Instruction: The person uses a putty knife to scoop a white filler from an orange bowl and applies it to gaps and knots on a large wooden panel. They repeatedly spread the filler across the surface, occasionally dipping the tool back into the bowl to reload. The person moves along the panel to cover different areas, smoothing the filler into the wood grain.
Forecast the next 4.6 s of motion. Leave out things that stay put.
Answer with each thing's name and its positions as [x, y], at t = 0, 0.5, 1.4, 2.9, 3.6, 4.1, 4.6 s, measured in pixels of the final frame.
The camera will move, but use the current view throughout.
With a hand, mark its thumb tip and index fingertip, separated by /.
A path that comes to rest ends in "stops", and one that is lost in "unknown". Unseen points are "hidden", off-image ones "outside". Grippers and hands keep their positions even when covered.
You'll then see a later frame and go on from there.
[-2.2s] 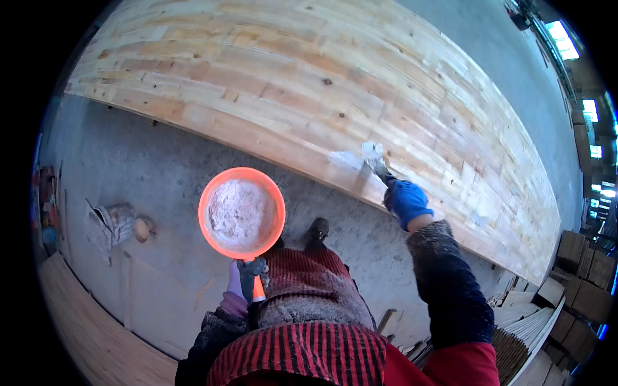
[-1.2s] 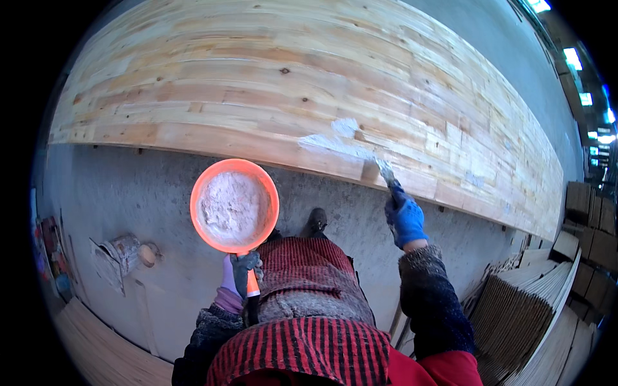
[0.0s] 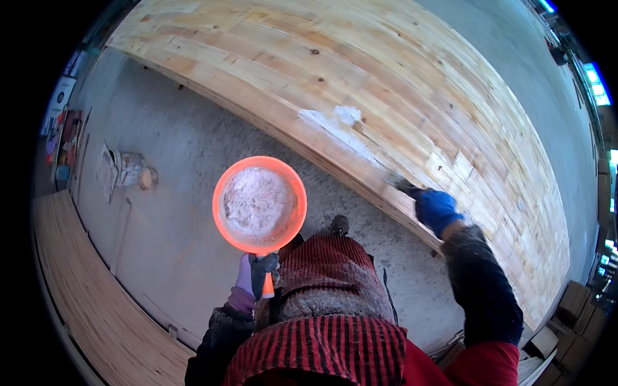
orange bowl with handle: [260, 205] [280, 186] [271, 192] [244, 208] stops
putty knife with black handle: [406, 187] [293, 219] [365, 184] [393, 181] [395, 160] [376, 167] [404, 196]
left hand: [274, 256]/[275, 255] [280, 237]/[286, 229] [285, 247]/[285, 244] [263, 255]/[263, 254] stops
right hand: [422, 203]/[413, 194] [307, 226]/[293, 221] [375, 207]/[362, 200] [405, 200]/[402, 190] [408, 177]/[410, 177] [392, 189]/[390, 183] [410, 212]/[411, 211]

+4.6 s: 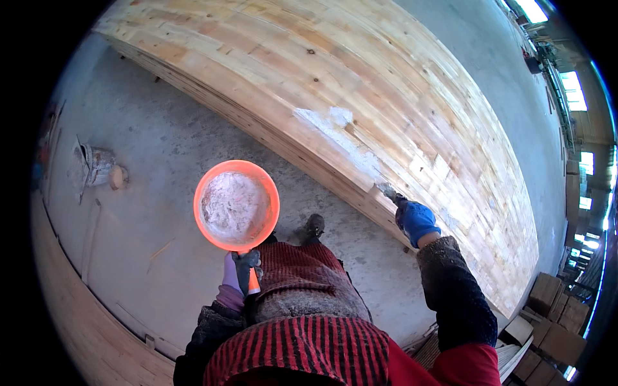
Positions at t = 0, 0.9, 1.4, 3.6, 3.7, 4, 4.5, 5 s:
orange bowl with handle: [237, 207] [246, 207] [242, 212] [251, 204] stops
putty knife with black handle: [392, 195] [374, 180] [395, 190] [412, 211] [410, 206] [408, 198] [412, 209] [398, 226]
left hand: [256, 256]/[255, 254] [263, 257]/[262, 258] [266, 260]/[265, 261] [266, 259]/[265, 253] [266, 258]/[265, 252] [267, 258]/[265, 255] [263, 256]/[262, 254] [261, 258]/[260, 255]
right hand: [398, 210]/[398, 209] [380, 205]/[380, 192] [411, 203]/[401, 196] [414, 231]/[412, 224] [410, 227]/[409, 222] [416, 215]/[410, 206] [416, 229]/[417, 226] [400, 243]/[399, 235]

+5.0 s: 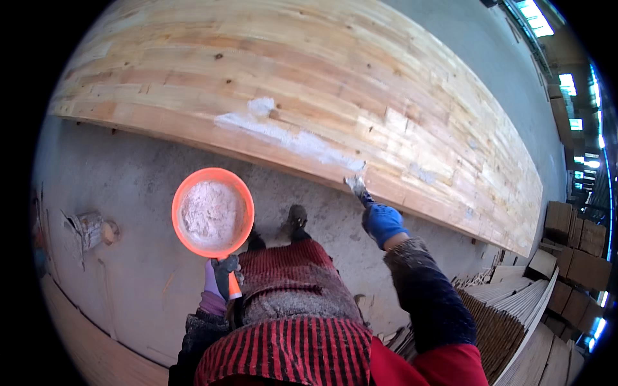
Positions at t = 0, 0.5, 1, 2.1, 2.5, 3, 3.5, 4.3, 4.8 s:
orange bowl with handle: [213, 213] [217, 216] [218, 214] [215, 221] [193, 225] [117, 272] [113, 296] [120, 285] [96, 290]
putty knife with black handle: [362, 194] [406, 188] [355, 166] [378, 159] [183, 216] hidden hidden [108, 266] [108, 266]
left hand: [232, 261]/[231, 259] [240, 263]/[239, 261] [240, 262]/[239, 258] [246, 261]/[246, 262] [225, 263]/[224, 258] [135, 288]/[140, 287] [115, 293]/[118, 293] [115, 284]/[117, 285] [105, 300]/[108, 296]
right hand: [368, 211]/[367, 203] [412, 199]/[407, 192] [373, 182]/[369, 177] [396, 168]/[388, 162] [229, 217]/[211, 204] [116, 206]/[115, 201] [113, 223]/[113, 220] [120, 222]/[120, 220] [86, 195]/[86, 194]

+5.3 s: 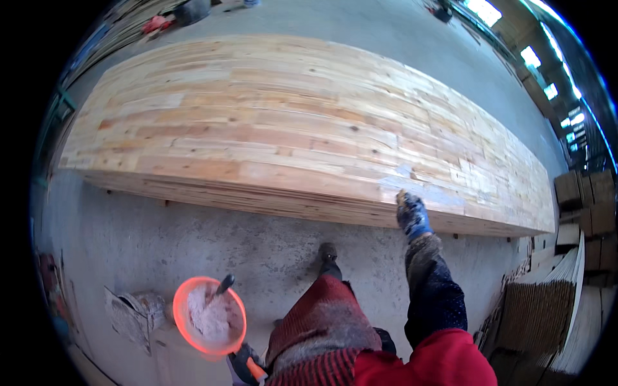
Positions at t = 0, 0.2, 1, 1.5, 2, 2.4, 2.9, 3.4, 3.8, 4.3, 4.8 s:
orange bowl with handle: [210, 317] [205, 277] [235, 176] [275, 180] [280, 175] [258, 180] [267, 175] [301, 182] [287, 218] [212, 245] [133, 238]
putty knife with black handle: [221, 289] [221, 289] [221, 289] [221, 289] [221, 289] [221, 289] [221, 289] [221, 289] [221, 289] [273, 253] [223, 241]
left hand: [239, 342]/[237, 339] [240, 323]/[239, 320] [242, 233]/[240, 232] [284, 241]/[280, 239] [288, 236]/[284, 236] [267, 239]/[264, 239] [270, 235]/[268, 233] [322, 239]/[318, 235] [319, 272]/[314, 273] [235, 299]/[234, 293] [146, 279]/[150, 277]
right hand: [401, 203]/[401, 201] [418, 194]/[421, 196] [433, 204]/[435, 203] [471, 215]/[473, 212] [440, 193]/[437, 190] [415, 171]/[412, 166] [464, 213]/[465, 210] [470, 194]/[473, 188] [406, 178]/[407, 165] [242, 255]/[234, 230] [134, 238]/[130, 229]

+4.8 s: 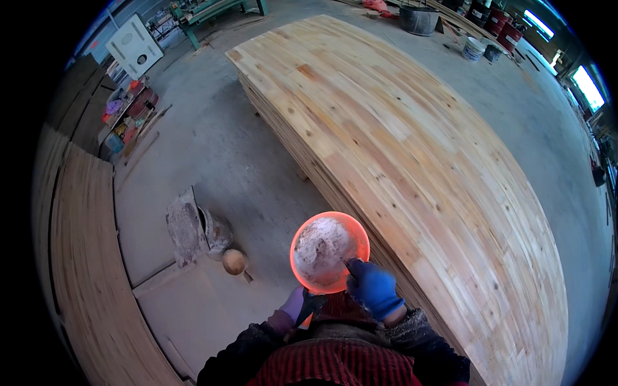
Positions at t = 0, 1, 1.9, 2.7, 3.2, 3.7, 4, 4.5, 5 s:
orange bowl with handle: [329, 253] [196, 104] [211, 66] [213, 58] [211, 54] [204, 58] stops
putty knife with black handle: [349, 263] [218, 131] [219, 93] [217, 84] [246, 96] [265, 116] [262, 112] [258, 112] [265, 111]
left hand: [322, 296]/[321, 292] [192, 119]/[193, 122] [197, 80]/[200, 80] [196, 67]/[200, 70] [194, 67]/[194, 69] [189, 70]/[189, 71] stops
right hand: [352, 276]/[350, 263] [203, 98]/[204, 98] [201, 64]/[203, 68] [196, 61]/[197, 61] [211, 70]/[215, 71] [231, 90]/[237, 89] [228, 88]/[231, 90] [230, 82]/[232, 86] [232, 85]/[234, 89]

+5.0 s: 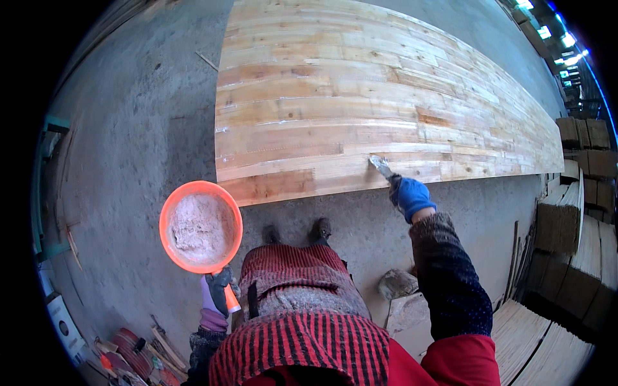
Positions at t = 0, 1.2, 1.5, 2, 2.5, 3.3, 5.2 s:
orange bowl with handle: [201, 228] [241, 175] [232, 161] [222, 196] [227, 177] [215, 166] [218, 171]
putty knife with black handle: [385, 171] [403, 102] [389, 70] [381, 65] [383, 54] [401, 91] [382, 170]
left hand: [227, 273]/[227, 271] [265, 229]/[262, 227] [258, 215]/[257, 216] [260, 237]/[252, 234] [265, 219]/[255, 215] [253, 207]/[252, 209] [261, 182]/[269, 188]
right hand: [396, 186]/[396, 186] [411, 114]/[405, 110] [393, 80]/[392, 76] [392, 68]/[391, 71] [393, 62]/[394, 65] [410, 103]/[407, 96] [382, 188]/[385, 176]

